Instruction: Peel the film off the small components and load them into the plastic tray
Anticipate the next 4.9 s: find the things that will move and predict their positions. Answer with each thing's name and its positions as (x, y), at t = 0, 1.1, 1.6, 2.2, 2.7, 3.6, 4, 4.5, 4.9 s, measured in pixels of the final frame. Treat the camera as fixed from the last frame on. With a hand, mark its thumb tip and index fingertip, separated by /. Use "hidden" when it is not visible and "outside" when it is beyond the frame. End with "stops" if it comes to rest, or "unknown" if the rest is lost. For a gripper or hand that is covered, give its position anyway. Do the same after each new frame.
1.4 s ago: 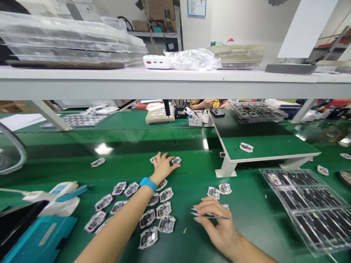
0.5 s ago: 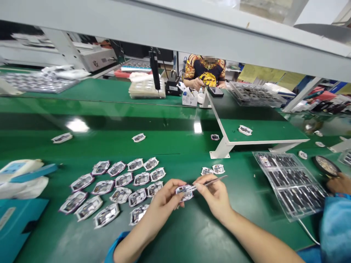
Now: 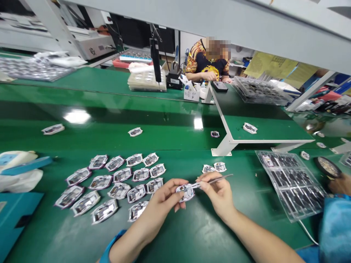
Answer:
metal tweezers: (213, 180) (212, 179) (213, 180) (213, 183) (213, 182) (210, 183) (211, 191) (210, 185) (209, 182)
right hand: (202, 183)/(202, 183) (199, 183)/(199, 183) (199, 184)/(203, 183) (198, 187)/(200, 187) (199, 185)/(200, 183) (196, 188)/(198, 188) (194, 193)/(194, 195) (195, 190)/(197, 189) (197, 184)/(198, 184)

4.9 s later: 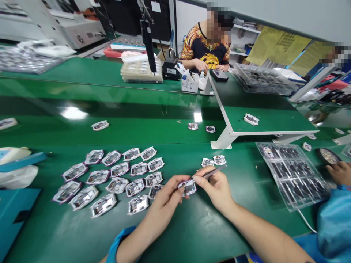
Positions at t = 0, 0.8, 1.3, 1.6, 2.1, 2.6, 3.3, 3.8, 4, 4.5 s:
metal tweezers: (207, 175) (208, 174) (209, 175) (210, 177) (207, 182) (205, 183) (213, 186) (207, 190) stops
small white and purple casing: (188, 188) (187, 190) (187, 192) (180, 193) (39, 237) (40, 221) stops
small white and purple casing: (192, 126) (192, 126) (192, 126) (192, 126) (192, 126) (192, 126) (187, 137) (185, 187) (178, 184) (178, 183)
left hand: (186, 185)/(190, 181) (186, 189)/(191, 183) (186, 189)/(192, 184) (186, 204)/(188, 182) (60, 222)/(49, 226) (145, 158)/(144, 144) (183, 143)/(179, 135) (188, 191)/(187, 171) (185, 189)/(185, 170) (183, 188)/(185, 170)
right hand: (195, 177)/(196, 178) (197, 178)/(198, 179) (195, 180)/(197, 180) (199, 180)/(201, 179) (196, 187)/(197, 185) (193, 187)/(194, 187) (198, 188)/(200, 187) (190, 191)/(190, 192) stops

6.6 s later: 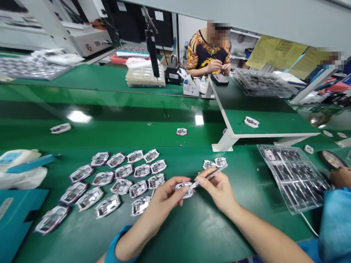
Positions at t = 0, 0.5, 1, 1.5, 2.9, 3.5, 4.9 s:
metal tweezers: (211, 175) (211, 175) (211, 175) (212, 176) (213, 177) (214, 178) (214, 186)
right hand: (198, 178)/(199, 180) (198, 177)/(199, 178) (200, 178)/(200, 178) (199, 182)/(200, 181) (198, 181)/(201, 181) (199, 182)/(201, 182) (196, 188)/(196, 189)

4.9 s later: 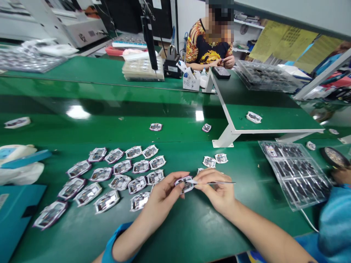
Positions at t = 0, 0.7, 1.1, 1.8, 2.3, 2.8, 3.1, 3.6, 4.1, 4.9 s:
metal tweezers: (214, 183) (215, 184) (214, 183) (213, 175) (208, 176) (209, 174) (208, 174) (210, 175) (210, 176) (210, 179)
right hand: (196, 185)/(196, 186) (196, 186)/(196, 188) (196, 186)/(196, 188) (197, 180)/(198, 179) (193, 181)/(195, 180) (196, 176)/(196, 176) (196, 175)/(197, 177) (195, 178)/(196, 178) (193, 179)/(195, 179) (192, 183)/(194, 182)

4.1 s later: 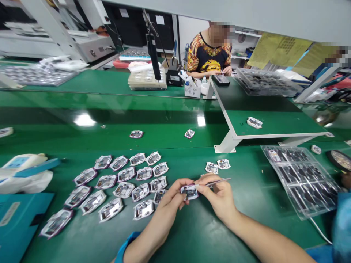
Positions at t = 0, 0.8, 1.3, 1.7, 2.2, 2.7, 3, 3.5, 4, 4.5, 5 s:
metal tweezers: (213, 183) (213, 186) (213, 183) (213, 182) (215, 179) (213, 183) (217, 197) (215, 190) (213, 185) (214, 193) (214, 187)
small white and purple casing: (189, 192) (189, 192) (189, 191) (189, 192) (188, 191) (189, 196) (185, 198) (184, 199) (185, 198) (184, 198) (186, 195)
left hand: (187, 195)/(193, 185) (187, 194)/(192, 186) (187, 192)/(192, 182) (189, 192)/(193, 182) (186, 183)/(191, 182) (189, 185)/(192, 190) (189, 185)/(189, 190) (189, 187)/(190, 191) (191, 185)/(191, 193) (190, 186)/(190, 193) (190, 190)/(192, 189)
right hand: (196, 186)/(198, 186) (196, 189)/(197, 189) (197, 186)/(199, 185) (199, 186)/(200, 186) (200, 184)/(201, 180) (198, 187)/(199, 185) (198, 199)/(197, 199) (199, 193)/(198, 193) (198, 190)/(197, 189) (196, 194)/(196, 195) (198, 190)/(198, 190)

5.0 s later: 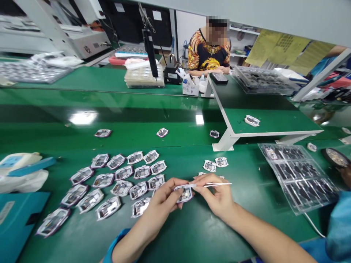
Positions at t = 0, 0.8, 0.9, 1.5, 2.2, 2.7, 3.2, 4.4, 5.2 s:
metal tweezers: (211, 185) (210, 188) (211, 190) (204, 196) (201, 202) (203, 208) (203, 217) (221, 190) (207, 180)
small white and purple casing: (183, 193) (148, 213) (122, 220) (102, 157) (115, 133) stops
small white and purple casing: (103, 133) (103, 133) (103, 133) (103, 133) (98, 129) (198, 160) stops
small white and purple casing: (162, 132) (162, 132) (162, 132) (162, 132) (162, 132) (162, 132) (166, 132) (209, 155) (209, 155)
small white and purple casing: (214, 134) (214, 134) (214, 134) (214, 134) (214, 134) (214, 134) (214, 134) (195, 162) (182, 183)
left hand: (187, 188)/(189, 187) (162, 212)/(162, 199) (143, 214)/(143, 200) (118, 157)/(112, 151) (110, 126)/(105, 122) (193, 149)/(190, 140) (175, 135)/(170, 133) (196, 169)/(192, 154) (186, 190)/(188, 174)
right hand: (195, 188)/(195, 188) (198, 191)/(197, 191) (198, 192)/(197, 192) (192, 199)/(189, 198) (185, 206)/(185, 205) (185, 218)/(183, 212) (189, 220)/(188, 220) (205, 192)/(206, 189) (196, 185)/(198, 183)

